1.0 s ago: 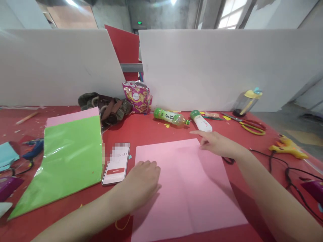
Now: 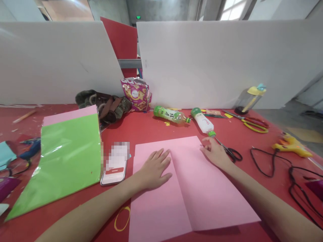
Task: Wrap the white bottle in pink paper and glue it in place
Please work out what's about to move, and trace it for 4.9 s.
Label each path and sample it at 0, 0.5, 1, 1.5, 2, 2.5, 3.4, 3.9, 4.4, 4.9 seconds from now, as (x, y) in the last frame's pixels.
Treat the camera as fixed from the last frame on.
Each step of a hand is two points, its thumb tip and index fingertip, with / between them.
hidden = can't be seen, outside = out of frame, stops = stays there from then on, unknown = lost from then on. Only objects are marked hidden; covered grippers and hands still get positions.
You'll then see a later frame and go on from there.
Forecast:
pink paper half sheet: (212, 182) (206, 181) (207, 184) (212, 183) (212, 184) (197, 168) (197, 167) (191, 160) (192, 160) (194, 159)
pink paper half sheet: (157, 196) (157, 196) (157, 196) (157, 196) (157, 196) (154, 185) (154, 187) (153, 177) (155, 182) (155, 182)
left hand: (170, 174)/(170, 162) (170, 175)/(170, 163) (171, 175)/(170, 162) (171, 175)/(170, 162) (171, 175)/(170, 161) (166, 161)/(166, 151) (172, 177)/(165, 149) (173, 180)/(167, 150) (173, 181)/(167, 151) (176, 194)/(171, 157)
right hand: (202, 147)/(203, 143) (199, 148)/(200, 140) (191, 157)/(190, 142) (201, 148)/(199, 143) (204, 151)/(200, 144) (202, 148)/(202, 138) (204, 152)/(203, 141) (203, 150)/(202, 147) (205, 153)/(205, 147) (213, 166)/(214, 161)

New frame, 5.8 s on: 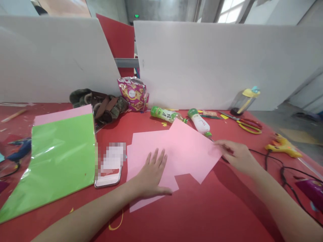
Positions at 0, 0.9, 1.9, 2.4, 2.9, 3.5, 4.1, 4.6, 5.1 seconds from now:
pink paper half sheet: (193, 151) (175, 154) (128, 104) (165, 137) (167, 152) (165, 153) (165, 145) (168, 127) (197, 116)
white bottle with green cap: (199, 123) (200, 123) (164, 163) (169, 169) (167, 169) (167, 169) (167, 169) (167, 169) (164, 170)
yellow glue gun: (284, 147) (284, 147) (284, 147) (284, 147) (288, 148) (229, 142) (218, 145) (216, 143) (216, 143)
left hand: (173, 193)/(168, 155) (149, 145)/(149, 152) (143, 145)/(141, 120) (162, 166)/(163, 157) (163, 169)/(163, 160) (164, 169)/(164, 159) (161, 163)/(164, 150) (150, 153)/(151, 133) (153, 186)/(158, 154)
right hand: (220, 149)/(213, 146) (205, 137)/(206, 133) (187, 166)/(183, 161) (187, 165)/(183, 158) (262, 150)/(269, 153) (231, 162)/(225, 165) (227, 162)/(226, 163) (195, 131)/(198, 117) (221, 125)/(214, 124)

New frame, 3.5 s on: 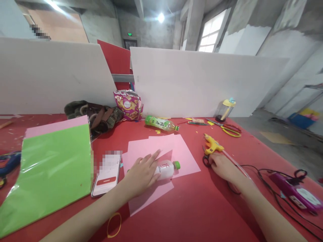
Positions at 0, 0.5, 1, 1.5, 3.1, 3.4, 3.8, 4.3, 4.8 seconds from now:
pink paper half sheet: (159, 157) (159, 149) (161, 133) (184, 123) hidden hidden (174, 155) (173, 157) (169, 162)
white bottle with green cap: (163, 171) (163, 171) (163, 171) (159, 172) (147, 147) (153, 149) (151, 152) (151, 151) (146, 139)
yellow glue gun: (213, 145) (204, 148) (199, 146) stops
left hand: (159, 171)/(158, 163) (156, 167)/(159, 154) (146, 157)/(147, 139) (150, 188)/(153, 159) (154, 159)/(151, 147) (159, 166)/(154, 148) (159, 163)/(146, 139) (157, 161)/(149, 146) (145, 154)/(142, 134)
right hand: (216, 162)/(212, 165) (213, 162)/(212, 163) (184, 135)/(186, 124) (203, 129)/(199, 129) unknown

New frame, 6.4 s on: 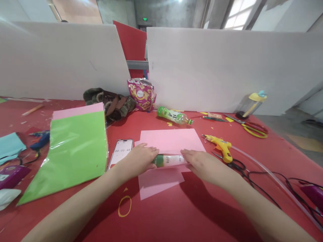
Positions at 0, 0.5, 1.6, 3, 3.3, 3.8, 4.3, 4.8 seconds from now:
white bottle with green cap: (169, 161) (168, 160) (168, 159) (169, 162) (170, 161) (170, 164) (168, 167) (167, 167)
left hand: (153, 163)/(157, 156) (150, 172)/(160, 146) (154, 158)/(156, 161) (162, 162)/(164, 157) (163, 163)/(166, 154) (160, 158)/(159, 162) (162, 161)/(160, 160) (160, 159)/(154, 162)
right hand: (191, 161)/(181, 153) (193, 162)/(182, 157) (183, 161)/(175, 157) (178, 164)/(172, 156) (176, 164)/(174, 156) (178, 160)/(180, 163) (177, 161)/(177, 165) (175, 162)/(179, 167)

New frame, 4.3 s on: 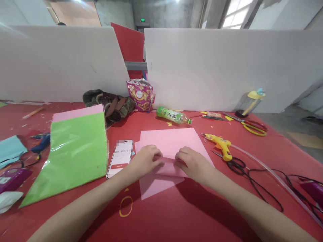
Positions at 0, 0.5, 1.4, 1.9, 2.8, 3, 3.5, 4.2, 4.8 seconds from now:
pink paper half sheet: (168, 167) (167, 168) (165, 169) (169, 164) (170, 157) (169, 156) (167, 155) (170, 164) (169, 154)
white bottle with green cap: (168, 166) (167, 166) (165, 168) (170, 164) (170, 157) (169, 156) (168, 155) (170, 164) (171, 148)
left hand: (162, 160)/(160, 160) (160, 158)/(154, 162) (152, 166)/(154, 158) (152, 171)/(163, 160) (165, 163)/(161, 162) (162, 163)/(163, 160) (158, 154)/(154, 156) (158, 169)/(164, 157) (174, 170)/(170, 145)
right hand: (177, 160)/(177, 164) (175, 161)/(179, 167) (177, 175)/(174, 160) (186, 175)/(180, 160) (181, 162)/(175, 154) (178, 158)/(177, 159) (180, 152)/(177, 152) (184, 170)/(178, 154) (189, 158)/(177, 148)

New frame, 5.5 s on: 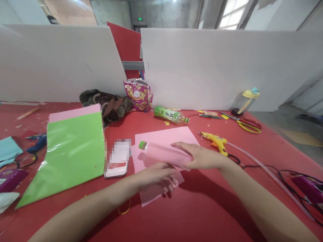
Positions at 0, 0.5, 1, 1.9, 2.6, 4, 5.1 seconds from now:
left hand: (177, 166)/(177, 174) (157, 156)/(156, 147) (158, 153)/(160, 151) (156, 152)/(164, 150) (157, 149)/(161, 148) (158, 154)/(166, 152) (157, 150)/(162, 149)
right hand: (184, 164)/(171, 146) (183, 160)/(172, 150) (180, 155)/(177, 148) (181, 154)/(179, 152) (182, 148)/(178, 147) (181, 149)/(177, 148) (180, 152)/(177, 148)

